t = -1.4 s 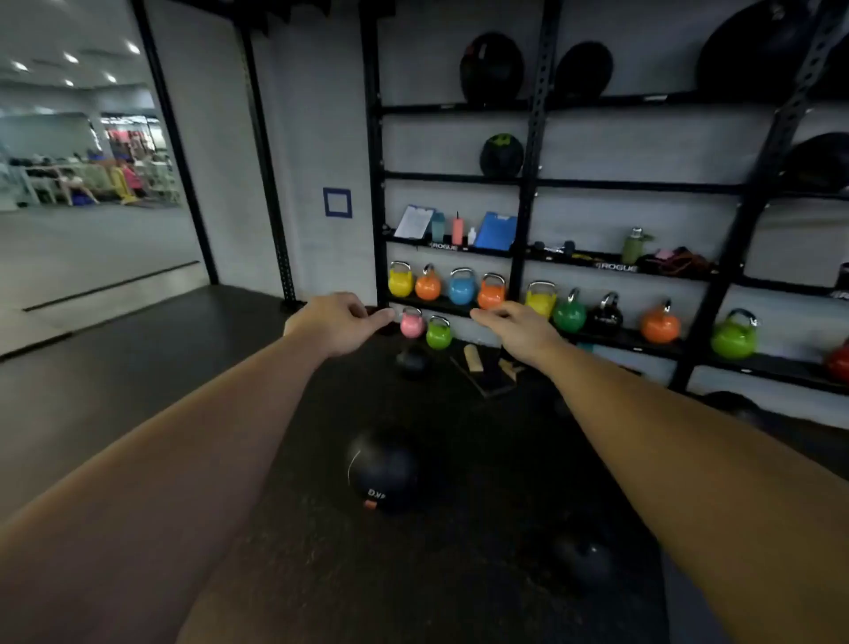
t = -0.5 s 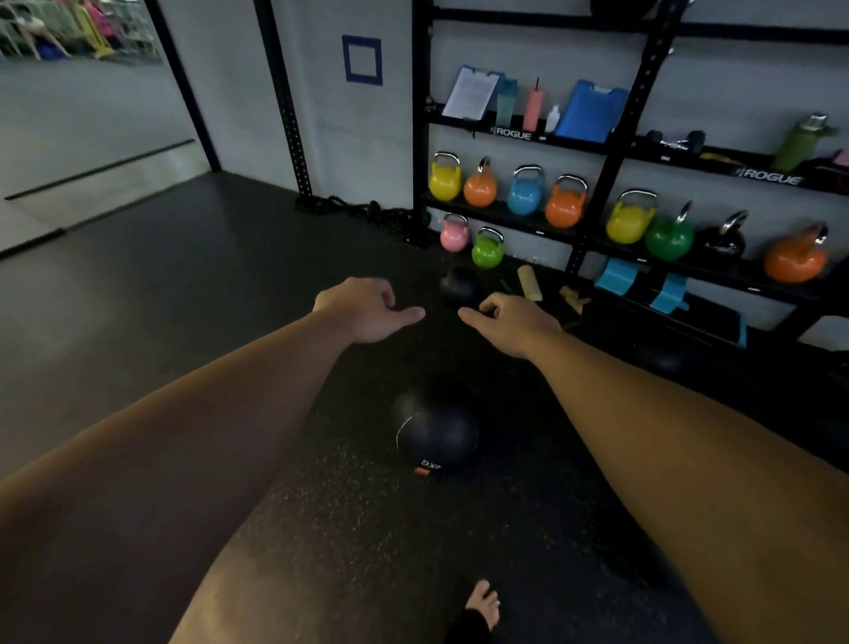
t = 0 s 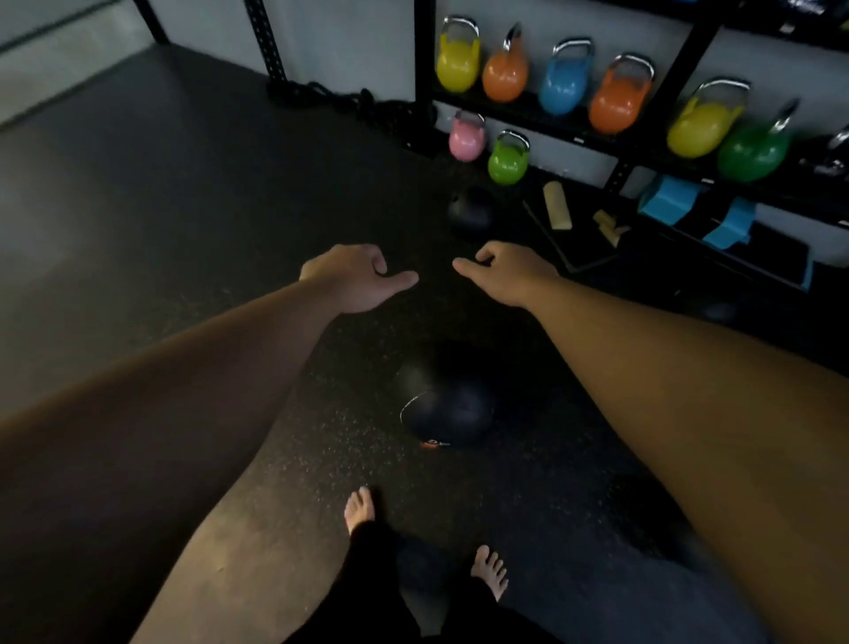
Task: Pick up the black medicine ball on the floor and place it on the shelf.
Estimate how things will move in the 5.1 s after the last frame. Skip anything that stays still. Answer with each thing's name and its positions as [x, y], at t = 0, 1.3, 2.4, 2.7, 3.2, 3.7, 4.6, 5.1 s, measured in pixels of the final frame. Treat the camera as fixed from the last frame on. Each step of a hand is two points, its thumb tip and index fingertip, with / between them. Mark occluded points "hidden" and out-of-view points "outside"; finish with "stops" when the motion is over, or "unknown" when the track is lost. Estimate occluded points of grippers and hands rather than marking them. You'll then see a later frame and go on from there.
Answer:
large black stitched medicine ball: [447, 394] [446, 393] [423, 318] [407, 179] outside outside outside outside
left hand: [421, 272]/[386, 279] [437, 338]/[416, 349] [397, 271]/[390, 284] [362, 85]/[350, 113] outside outside outside outside
right hand: [451, 262]/[477, 261] [452, 347]/[472, 344] [445, 279]/[467, 270] [438, 113]/[468, 101] outside outside outside outside

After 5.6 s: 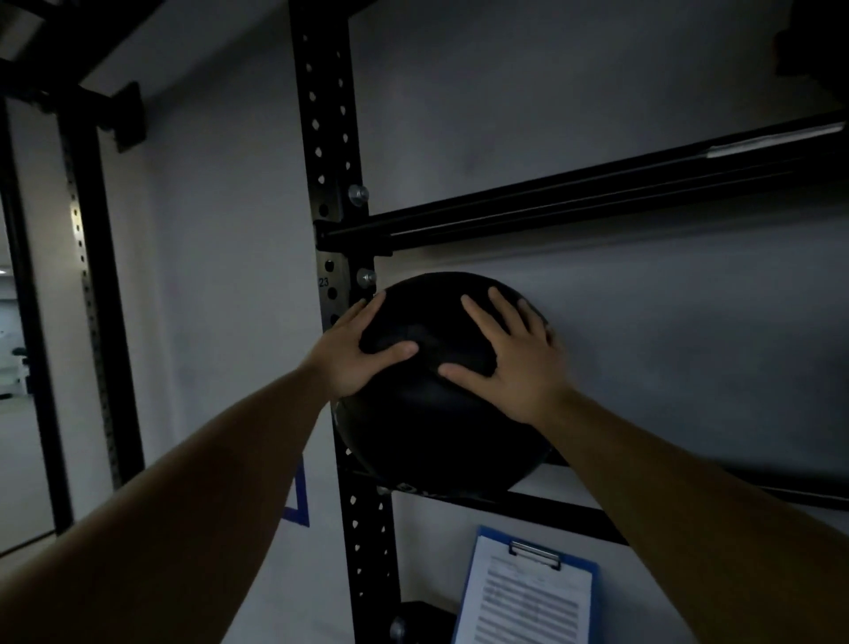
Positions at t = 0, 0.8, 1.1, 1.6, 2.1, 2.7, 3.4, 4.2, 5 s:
left hand: [417, 344]/[383, 294] outside unknown
right hand: [443, 369]/[465, 300] outside unknown

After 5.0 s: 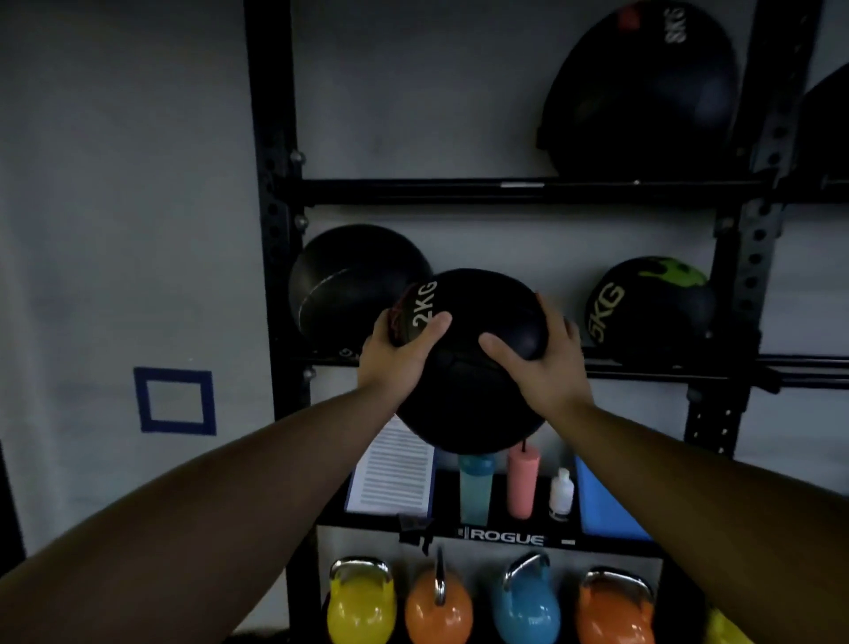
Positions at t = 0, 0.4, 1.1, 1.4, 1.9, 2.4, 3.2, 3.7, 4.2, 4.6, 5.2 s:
small black 2KG medicine ball: [471, 361] [505, 308] [481, 316] stops
left hand: [448, 316]/[406, 305] [489, 272]/[446, 261] [503, 282]/[482, 265] [503, 290]/[483, 269] [519, 350]/[503, 332] [846, 552]/[782, 484] unknown
right hand: [488, 339]/[535, 293] [522, 288]/[561, 249] [504, 259]/[501, 274] [505, 266]/[505, 276] [565, 320]/[576, 307] outside unknown

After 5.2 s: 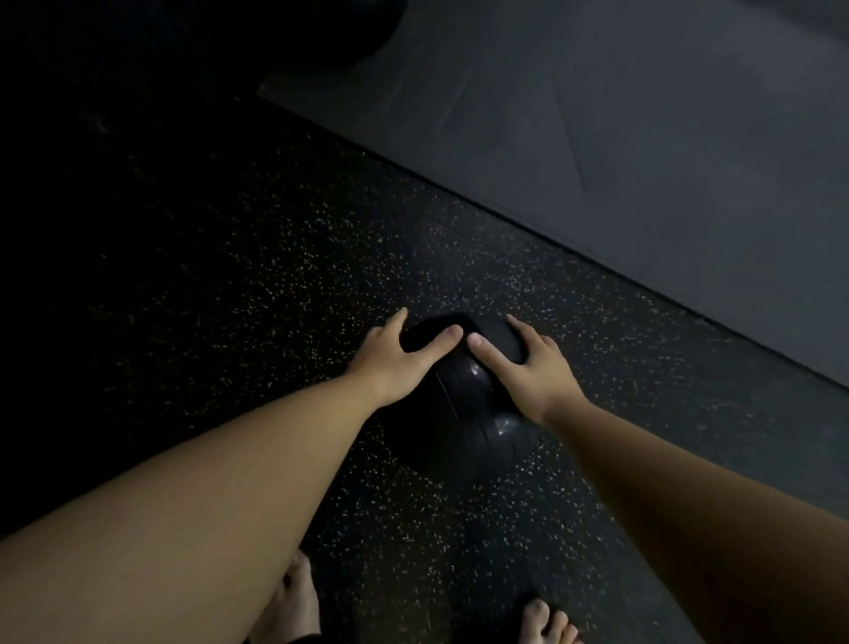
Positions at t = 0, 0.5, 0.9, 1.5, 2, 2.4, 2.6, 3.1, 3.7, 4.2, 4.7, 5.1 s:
small black rubber medicine ball: [459, 398] [414, 410] [412, 428] [396, 397] outside hidden hidden hidden hidden hidden hidden hidden
left hand: [462, 323]/[408, 308] [396, 352]/[357, 319] [395, 389]/[365, 359] [347, 330]/[353, 343] outside unknown
right hand: [471, 335]/[506, 311] [399, 373]/[447, 303] [398, 413]/[446, 345] [394, 358]/[437, 314] unknown

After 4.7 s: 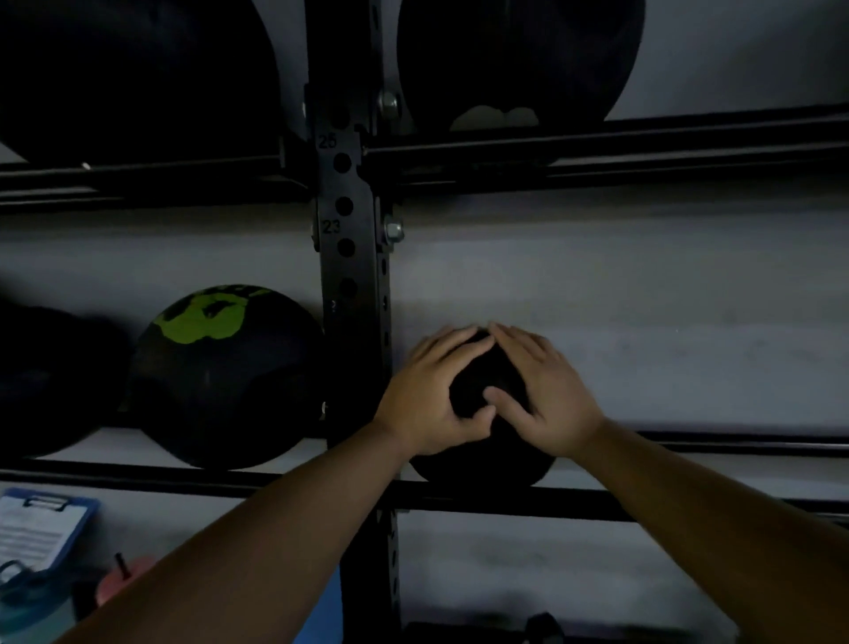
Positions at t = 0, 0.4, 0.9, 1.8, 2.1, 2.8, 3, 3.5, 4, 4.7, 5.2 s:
left hand: [491, 400]/[484, 340] [492, 403]/[479, 344] outside/[549, 579] unknown
right hand: [492, 375]/[497, 329] [493, 382]/[500, 335] outside/[730, 559] unknown

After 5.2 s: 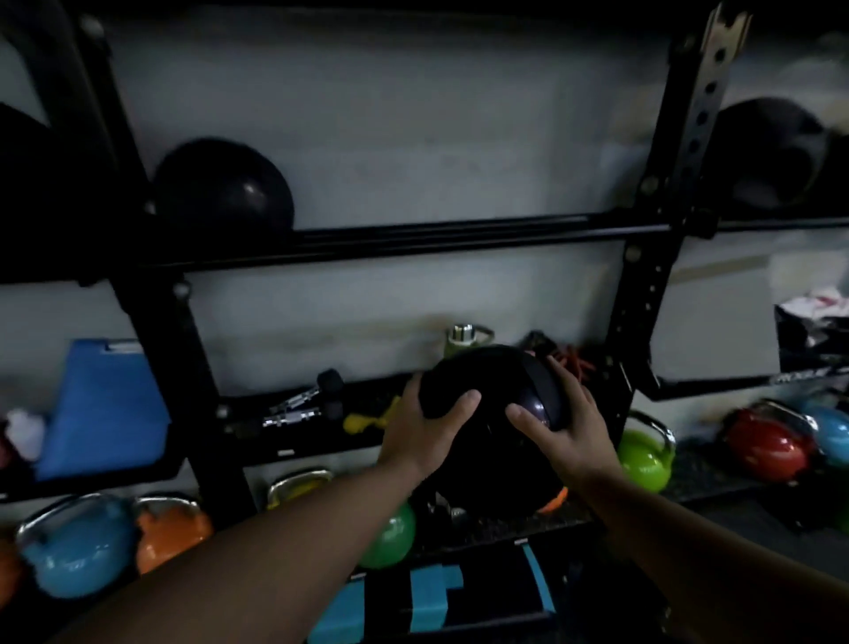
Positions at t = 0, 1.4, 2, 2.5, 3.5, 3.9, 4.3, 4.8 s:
small black rubber medicine ball: [494, 432] [356, 202] [349, 197] [349, 197] hidden hidden hidden hidden
left hand: [474, 388]/[452, 375] [356, 172]/[354, 148] [497, 168]/[479, 175] [773, 379]/[705, 347] unknown
right hand: [511, 404]/[541, 350] [366, 168]/[378, 146] [576, 175]/[582, 161] outside unknown

